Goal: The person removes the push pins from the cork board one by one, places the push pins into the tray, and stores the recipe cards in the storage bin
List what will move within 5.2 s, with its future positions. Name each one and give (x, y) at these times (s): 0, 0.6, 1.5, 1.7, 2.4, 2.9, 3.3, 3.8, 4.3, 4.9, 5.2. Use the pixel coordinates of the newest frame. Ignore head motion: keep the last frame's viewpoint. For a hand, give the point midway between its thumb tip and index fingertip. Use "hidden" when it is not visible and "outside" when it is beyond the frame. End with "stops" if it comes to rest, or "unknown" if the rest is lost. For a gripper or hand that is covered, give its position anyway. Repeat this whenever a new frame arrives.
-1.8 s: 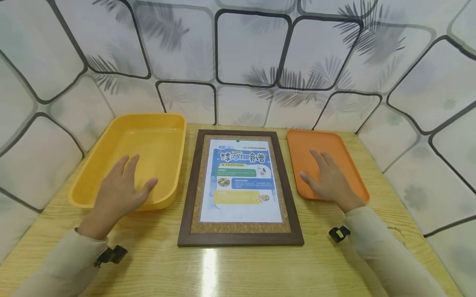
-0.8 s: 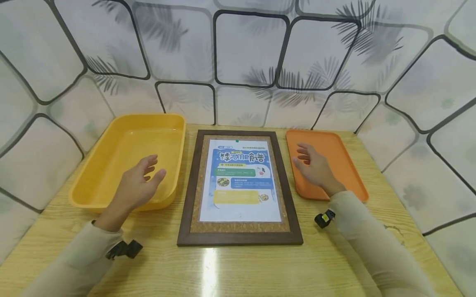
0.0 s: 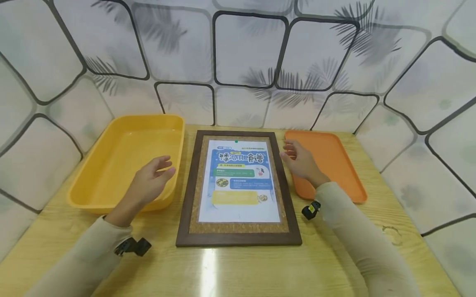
left hand: (173, 162) (178, 159) (190, 163) (193, 165) (198, 172) (201, 176) (202, 176) (205, 178) (206, 180) (205, 177) (207, 181)
right hand: (281, 148) (274, 142) (264, 137) (261, 136) (253, 134) (248, 136) (245, 138) (240, 140) (237, 141) stops

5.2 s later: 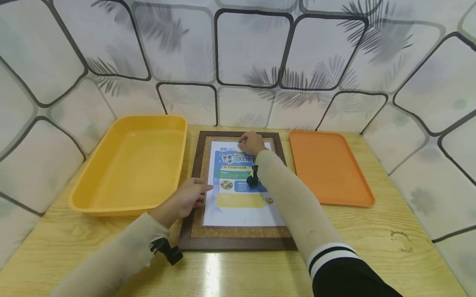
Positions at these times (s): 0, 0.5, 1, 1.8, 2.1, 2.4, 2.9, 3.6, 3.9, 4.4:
left hand: (209, 183) (208, 192) stops

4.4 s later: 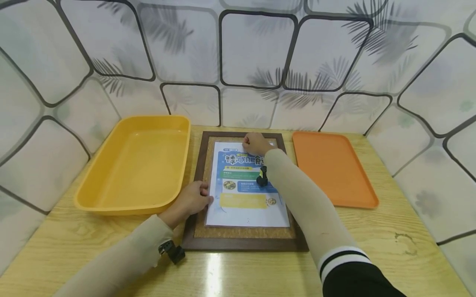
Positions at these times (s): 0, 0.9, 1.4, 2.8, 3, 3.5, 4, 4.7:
laminated recipe card: (246, 183) (246, 182) (247, 182) (243, 164) (239, 161) (236, 160) (234, 158) (225, 154)
green push pin: hidden (247, 144) (250, 141) (264, 133) (266, 133) (270, 132) (272, 134) (279, 135)
left hand: (210, 192) (211, 193) (211, 192) (206, 176) (202, 174) (199, 172) (196, 170) (185, 168)
right hand: (245, 145) (248, 145) (252, 143) (266, 135) (269, 134) (273, 134) (276, 134) (281, 136)

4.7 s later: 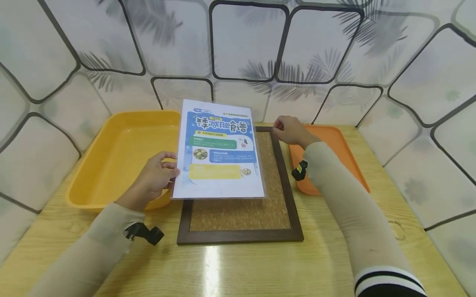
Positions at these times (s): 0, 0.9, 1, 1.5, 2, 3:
laminated recipe card: (218, 148) (203, 144) (199, 144) (189, 142) (179, 141) (157, 142)
green push pin: (272, 129) (279, 131) (281, 131) (287, 133) (291, 133) (302, 138)
left hand: (179, 163) (162, 161) (160, 160) (149, 157) (138, 156) (114, 158)
right hand: (274, 130) (281, 133) (283, 133) (288, 133) (292, 134) (301, 138)

